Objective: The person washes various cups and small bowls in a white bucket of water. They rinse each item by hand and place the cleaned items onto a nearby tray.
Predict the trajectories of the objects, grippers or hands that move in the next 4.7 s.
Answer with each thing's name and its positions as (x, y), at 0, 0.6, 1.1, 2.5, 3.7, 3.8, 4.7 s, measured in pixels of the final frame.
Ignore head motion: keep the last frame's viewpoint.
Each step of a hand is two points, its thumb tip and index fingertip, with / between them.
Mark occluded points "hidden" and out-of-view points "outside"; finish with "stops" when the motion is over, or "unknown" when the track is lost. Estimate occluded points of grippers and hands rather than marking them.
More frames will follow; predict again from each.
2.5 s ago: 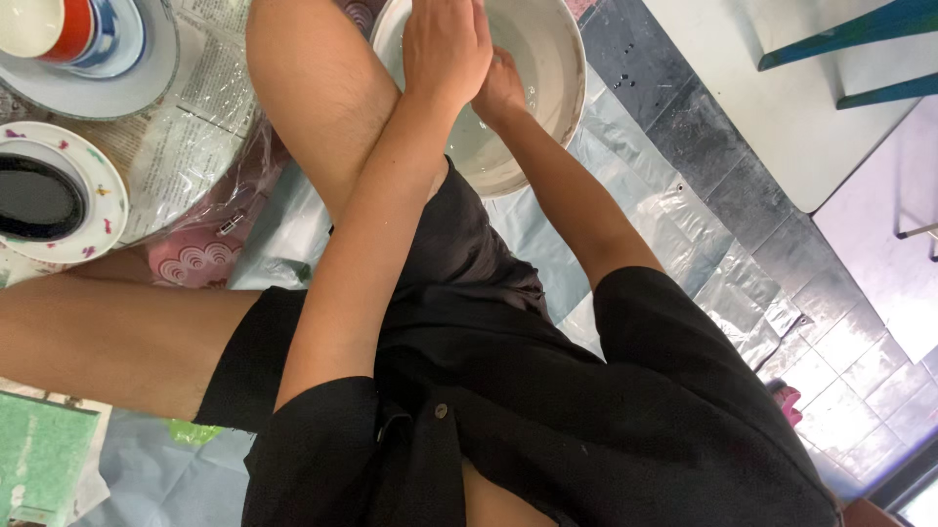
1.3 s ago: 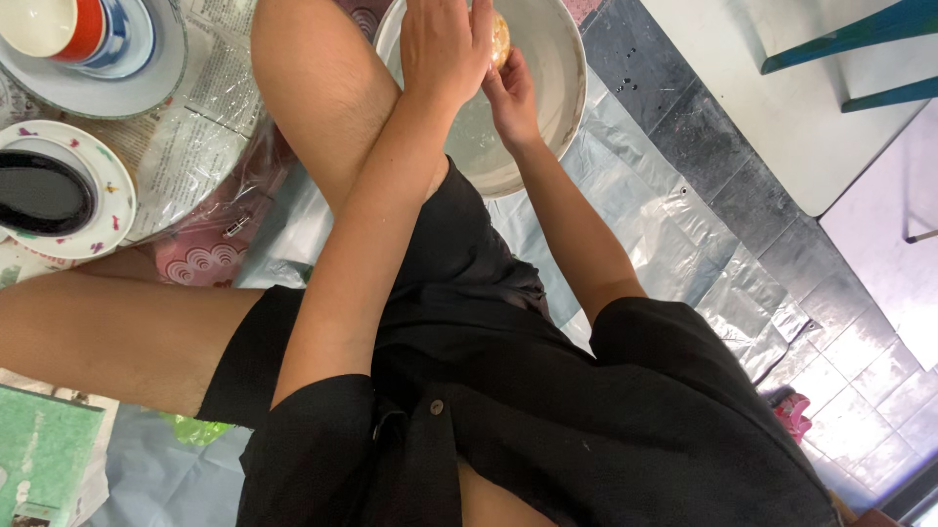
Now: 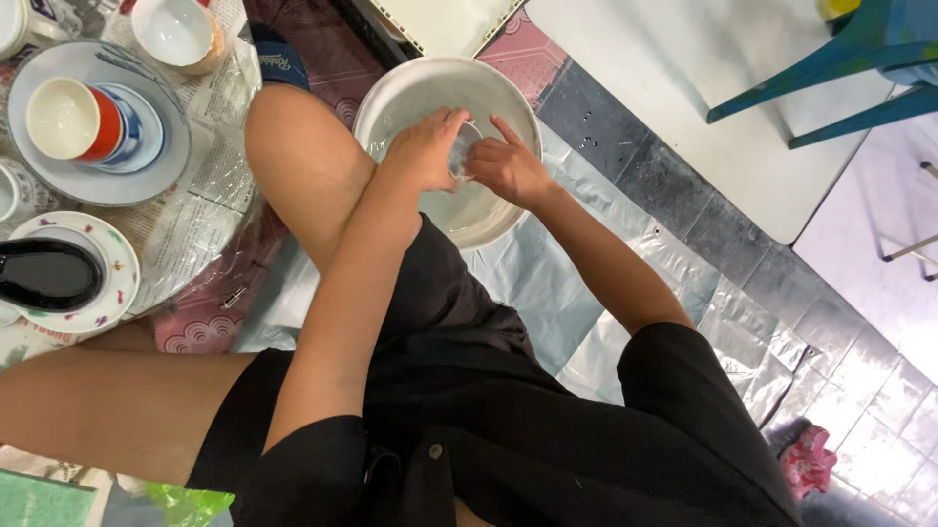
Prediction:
orange patterned cup with white interior: (465, 151) (468, 139) (467, 144) (460, 159) (461, 139) (449, 163) (458, 127)
left hand: (451, 188)/(465, 118) (454, 179)/(463, 114) (461, 178)/(458, 114) (440, 155)/(437, 115) (443, 87)/(429, 33) (444, 84)/(426, 33) (435, 122)/(435, 90)
right hand: (474, 176)/(474, 174) (484, 169)/(458, 161) (476, 178)/(465, 164) (430, 142)/(435, 155) (463, 95)/(428, 113) (445, 118)/(416, 141) (435, 145)/(456, 99)

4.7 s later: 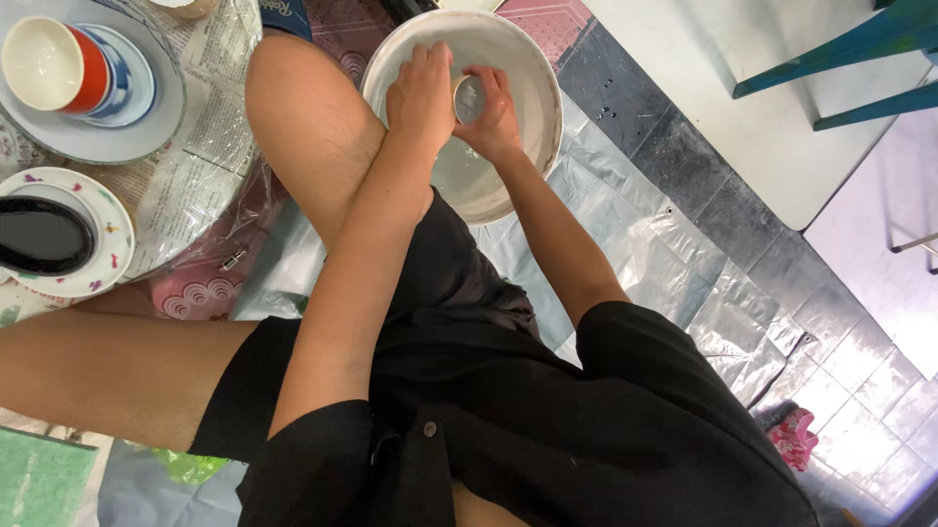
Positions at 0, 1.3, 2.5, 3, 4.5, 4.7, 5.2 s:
orange patterned cup with white interior: (467, 100) (487, 120) (495, 109) (471, 114) (461, 64) (294, 49) outside
left hand: (444, 94)/(446, 58) (467, 166)/(474, 63) (486, 154)/(493, 77) (450, 130)/(456, 87) (476, 101)/(441, 40) (354, 98)/outside outside
right hand: (442, 118)/(467, 68) (466, 163)/(489, 77) (477, 156)/(491, 134) (522, 117)/(512, 106) (473, 141)/(482, 98) (467, 105)/(485, 53) (52, 144)/outside

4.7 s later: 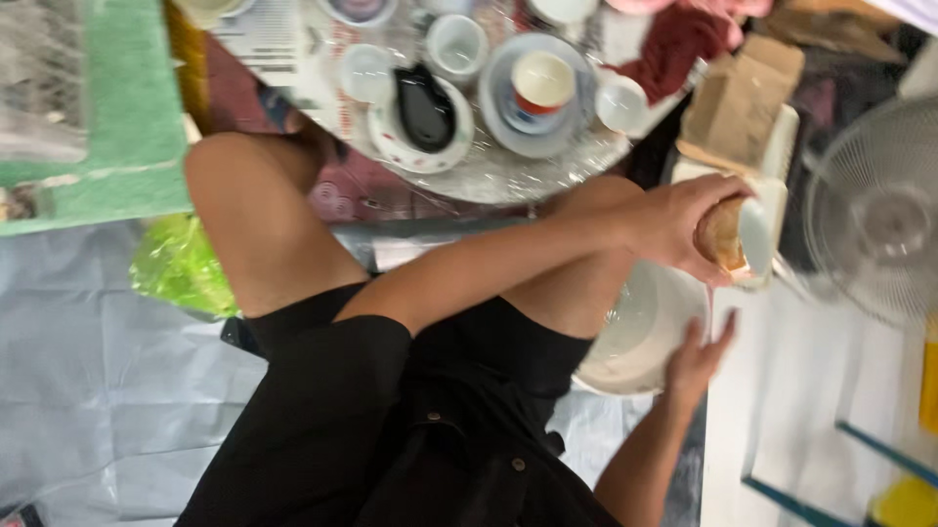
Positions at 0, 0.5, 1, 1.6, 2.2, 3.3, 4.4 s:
orange patterned cup with white interior: (733, 237) (262, 18) (257, 69) (243, 72) (235, 59) hidden hidden
white cup with blue stripes: hidden hidden outside outside outside (699, 359) (666, 326)
left hand: (723, 283)/(756, 195) (312, 52)/outside (287, 102)/(216, 43) (282, 103)/(200, 53) (280, 113)/(201, 48) (723, 336)/(766, 320) (706, 326)/(740, 307)
right hand: (695, 325)/(734, 316) (614, 146)/(674, 85) (285, 33)/outside (284, 29)/(292, 19) (263, 3)/outside (681, 349)/(695, 347) (650, 321)/(671, 308)

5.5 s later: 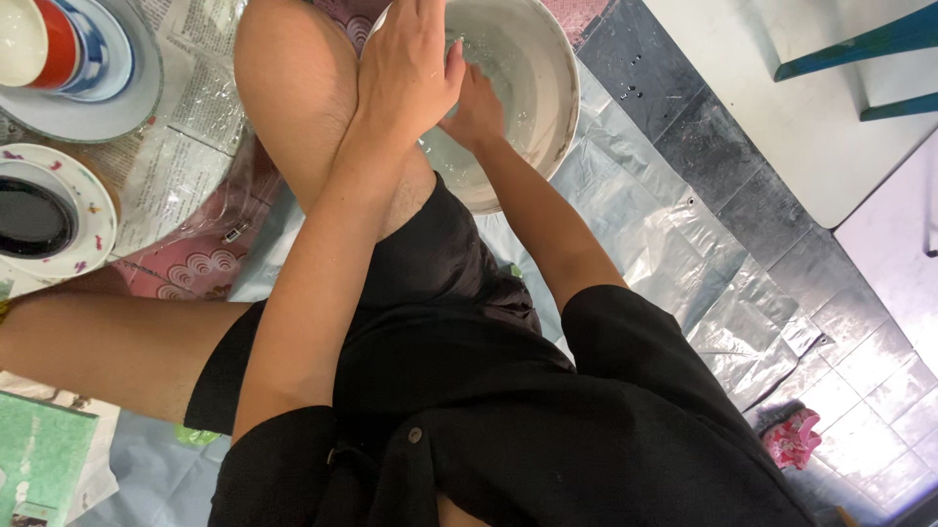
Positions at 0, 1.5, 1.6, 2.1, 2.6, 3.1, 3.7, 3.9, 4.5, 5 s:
white cup with blue stripes: hidden (467, 75) (461, 75) (442, 134) (459, 121) (520, 88) (513, 87) (510, 87) (505, 86) (496, 91)
left hand: (456, 46)/outside (449, 57)/(450, 6) (446, 55)/(450, 0) (446, 59)/(449, 10) (456, 58)/outside (478, 132)/(503, 33) (489, 128)/(504, 47) (484, 129)/(492, 59) (477, 130)/(487, 56) (473, 127)/(480, 64)
right hand: (430, 118)/(451, 67) (443, 92)/(465, 55) (467, 68)/(461, 58) (443, 91)/(446, 125) (441, 123)/(472, 92) (492, 103)/(525, 36) (497, 118)/(525, 66) (491, 124)/(502, 82) (496, 116)/(489, 101) (541, 102)/(526, 93)

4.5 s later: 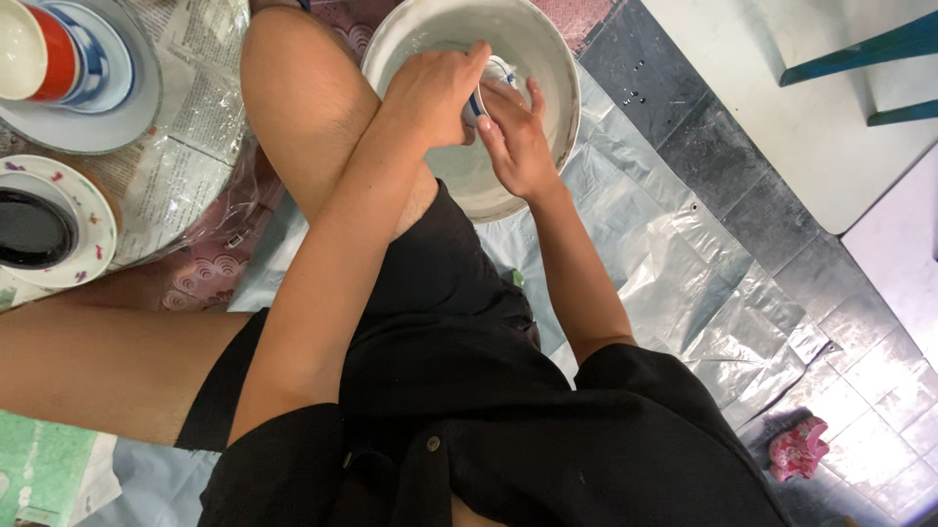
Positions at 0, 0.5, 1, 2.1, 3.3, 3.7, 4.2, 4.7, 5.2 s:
white cup with blue stripes: (491, 91) (484, 95) (484, 84) hidden (498, 103) (493, 118) (492, 104) (487, 110) (499, 112)
left hand: (464, 134)/(473, 61) (461, 131)/(467, 69) (463, 122)/(455, 66) (456, 91)/(448, 36) (460, 103)/(454, 68) (460, 105)/(455, 70) (461, 102)/(452, 68) (460, 106)/(450, 73) (457, 111)/(450, 81)
right hand: (480, 122)/(474, 106) (529, 107)/(515, 97) (490, 71)/(469, 68) (440, 104)/(469, 81) (477, 115)/(514, 88) (469, 120)/(502, 92) (469, 107)/(502, 76) (463, 114)/(494, 83) (483, 120)/(512, 86)

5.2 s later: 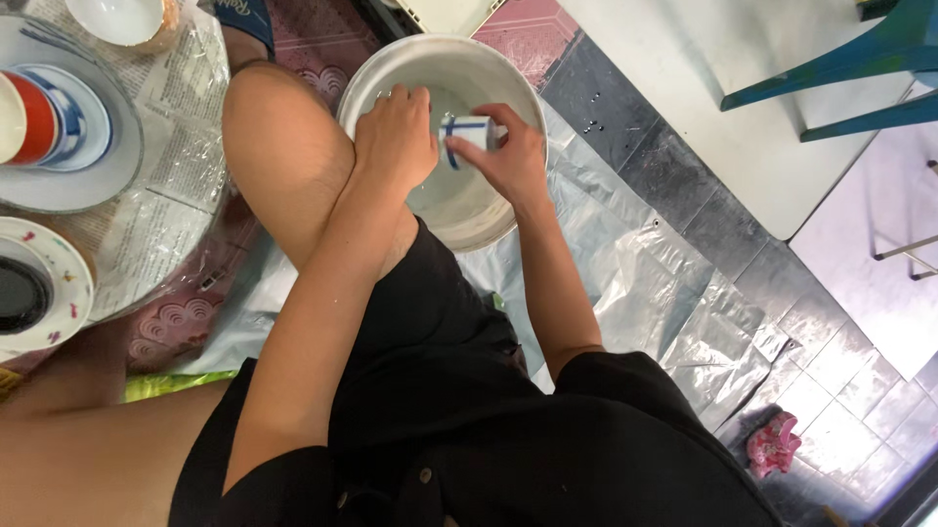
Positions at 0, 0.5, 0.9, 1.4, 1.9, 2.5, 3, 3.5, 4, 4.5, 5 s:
white cup with blue stripes: (466, 138) (482, 139) (460, 128) outside outside outside outside outside stops
small white saucer dish: hidden hidden hidden hidden hidden hidden hidden outside outside outside (184, 203)
left hand: (426, 139)/(418, 112) (434, 142)/(440, 111) (443, 196)/(411, 113) outside unknown
right hand: (453, 147)/(478, 114) (473, 132)/(510, 92) (493, 99)/(443, 82) (409, 111)/(409, 68) outside (37, 470)/outside (73, 467)/outside (111, 473)/(42, 481) (141, 489)/(78, 495) (108, 477)/(40, 481) (236, 151)/(214, 93)

